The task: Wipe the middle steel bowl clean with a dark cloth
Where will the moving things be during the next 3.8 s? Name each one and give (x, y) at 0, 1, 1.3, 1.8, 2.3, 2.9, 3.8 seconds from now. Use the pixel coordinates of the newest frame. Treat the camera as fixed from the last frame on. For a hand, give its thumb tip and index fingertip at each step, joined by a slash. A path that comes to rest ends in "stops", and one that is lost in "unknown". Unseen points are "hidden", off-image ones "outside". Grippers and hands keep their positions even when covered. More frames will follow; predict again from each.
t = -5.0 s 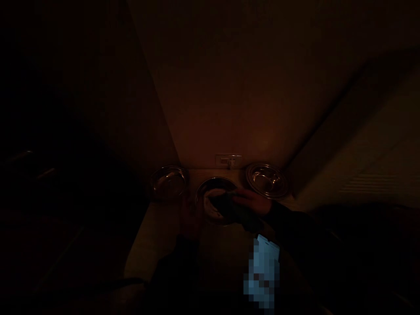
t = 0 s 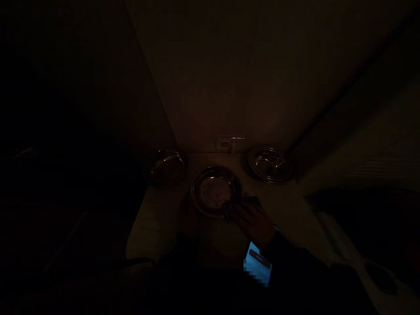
dark cloth: (239, 208) (243, 187) (241, 198) (243, 194) (243, 188) (244, 189) (220, 173)
right hand: (239, 219)/(226, 212) (246, 189)/(235, 180) (248, 202)/(238, 191) (244, 193)/(236, 187) (241, 187)/(235, 183) (244, 187)/(236, 183) (219, 172)/(213, 166)

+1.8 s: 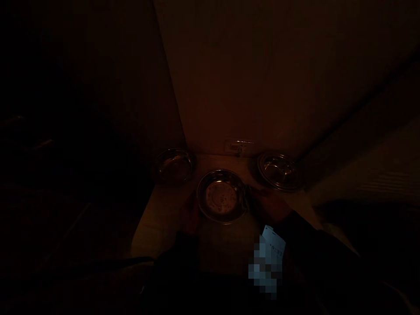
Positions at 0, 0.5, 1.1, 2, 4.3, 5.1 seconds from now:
dark cloth: (251, 199) (251, 193) (252, 194) (228, 176) (211, 206) (228, 198)
round steel bowl: (222, 196) (222, 195) (224, 196) (225, 198) (230, 198) (230, 199)
left hand: (196, 195)/(197, 188) (196, 195)/(197, 188) (198, 194)/(199, 188) (198, 195)/(200, 189) (199, 197)/(203, 195) (204, 199)/(207, 197)
right hand: (252, 198)/(244, 191) (250, 191)/(243, 187) (252, 192)/(244, 187) (228, 175)/(221, 169) (209, 210)/(206, 211) (226, 192)/(226, 185)

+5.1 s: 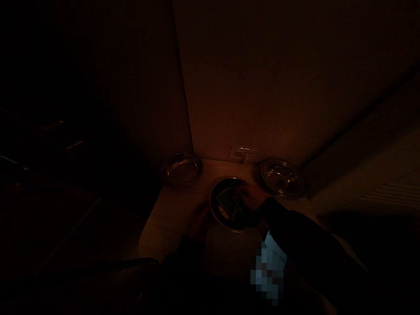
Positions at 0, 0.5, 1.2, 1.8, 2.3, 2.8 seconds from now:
dark cloth: (232, 203) (230, 198) (227, 202) (225, 204) (231, 192) (225, 197)
right hand: (231, 196)/(231, 190) (234, 199)/(228, 191) (230, 209)/(222, 199) (225, 211)/(219, 204) (226, 197)/(227, 190) (221, 202)/(220, 194)

